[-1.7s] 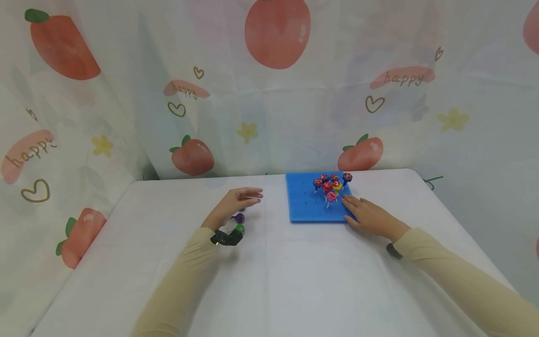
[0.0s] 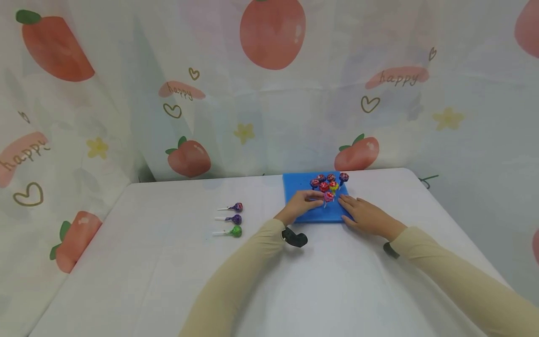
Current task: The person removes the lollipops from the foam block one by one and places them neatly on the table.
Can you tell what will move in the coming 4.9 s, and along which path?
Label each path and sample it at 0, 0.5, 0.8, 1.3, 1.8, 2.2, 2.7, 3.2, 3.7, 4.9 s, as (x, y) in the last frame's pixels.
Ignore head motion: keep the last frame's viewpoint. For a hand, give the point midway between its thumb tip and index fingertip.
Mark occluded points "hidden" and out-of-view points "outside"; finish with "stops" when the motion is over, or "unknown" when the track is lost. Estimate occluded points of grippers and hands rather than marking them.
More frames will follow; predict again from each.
pink lollipop: (328, 198) (329, 197) (329, 197) (328, 195) (327, 191) (326, 189) (322, 186) (304, 179) (278, 174) (235, 173)
left hand: (334, 199) (338, 199) (338, 198) (339, 197) (338, 194) (337, 193) (332, 189) (315, 183) (290, 178) (242, 177)

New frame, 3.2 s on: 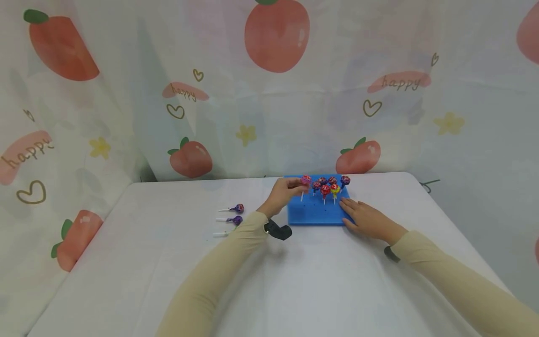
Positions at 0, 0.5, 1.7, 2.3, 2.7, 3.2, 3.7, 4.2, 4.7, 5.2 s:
pink lollipop: (306, 181) (280, 175) (237, 174) (234, 185) (235, 193) (238, 198) stops
left hand: (317, 186) (291, 180) (244, 178) (240, 186) (241, 194) (244, 197) (244, 198) (244, 199) (240, 196) (238, 190)

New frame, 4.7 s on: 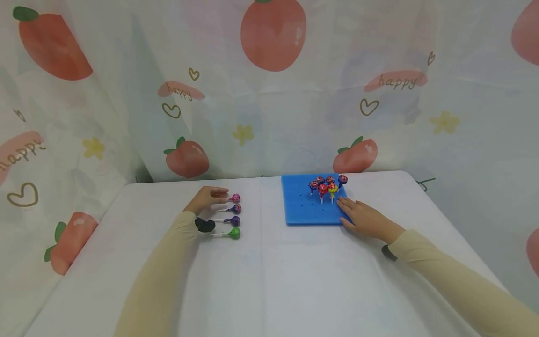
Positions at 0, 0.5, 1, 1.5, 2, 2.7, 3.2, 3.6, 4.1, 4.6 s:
left hand: (238, 196) (235, 190) (251, 184) (279, 181) (301, 181) (319, 185) (323, 187) (323, 189) (322, 187) (321, 184)

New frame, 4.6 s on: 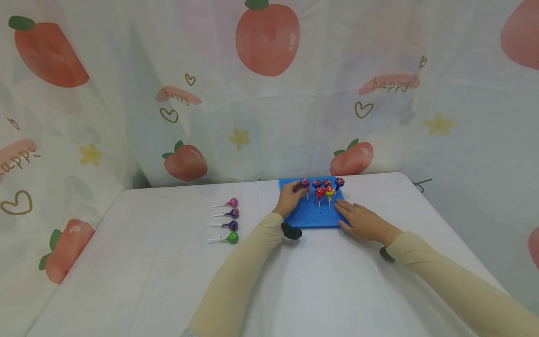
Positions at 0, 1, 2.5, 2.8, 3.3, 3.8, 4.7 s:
purple lollipop: (304, 183) (301, 183) (234, 180) (221, 185) (209, 190) (203, 198) (205, 206)
left hand: (317, 186) (311, 188) (239, 185) (225, 188) (213, 189) (208, 197) (209, 205)

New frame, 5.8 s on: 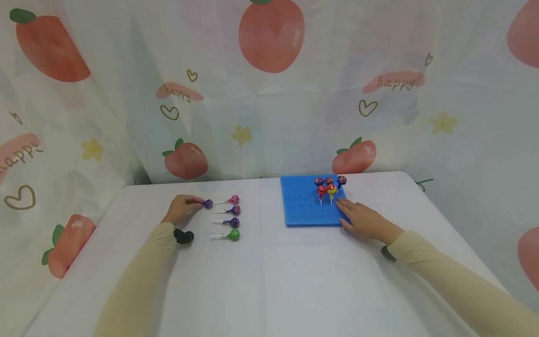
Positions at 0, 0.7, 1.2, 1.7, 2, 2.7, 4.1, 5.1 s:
left hand: (212, 203) (207, 202) (200, 198) (210, 192) (228, 190) (264, 187) (316, 190) (330, 193)

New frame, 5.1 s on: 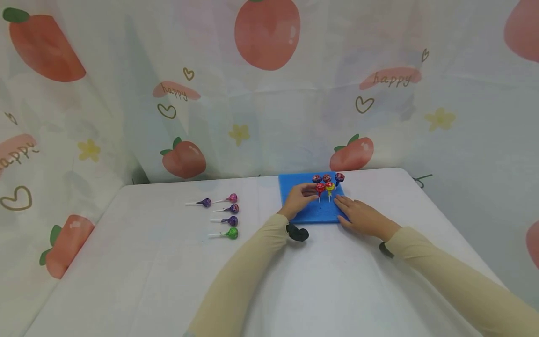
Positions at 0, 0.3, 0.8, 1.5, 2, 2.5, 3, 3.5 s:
red lollipop: (320, 188) (321, 190) (322, 191) (317, 187) (314, 182) (305, 181) (303, 179) (293, 182)
left hand: (328, 190) (329, 191) (330, 194) (328, 190) (325, 187) (317, 186) (310, 186) (298, 187)

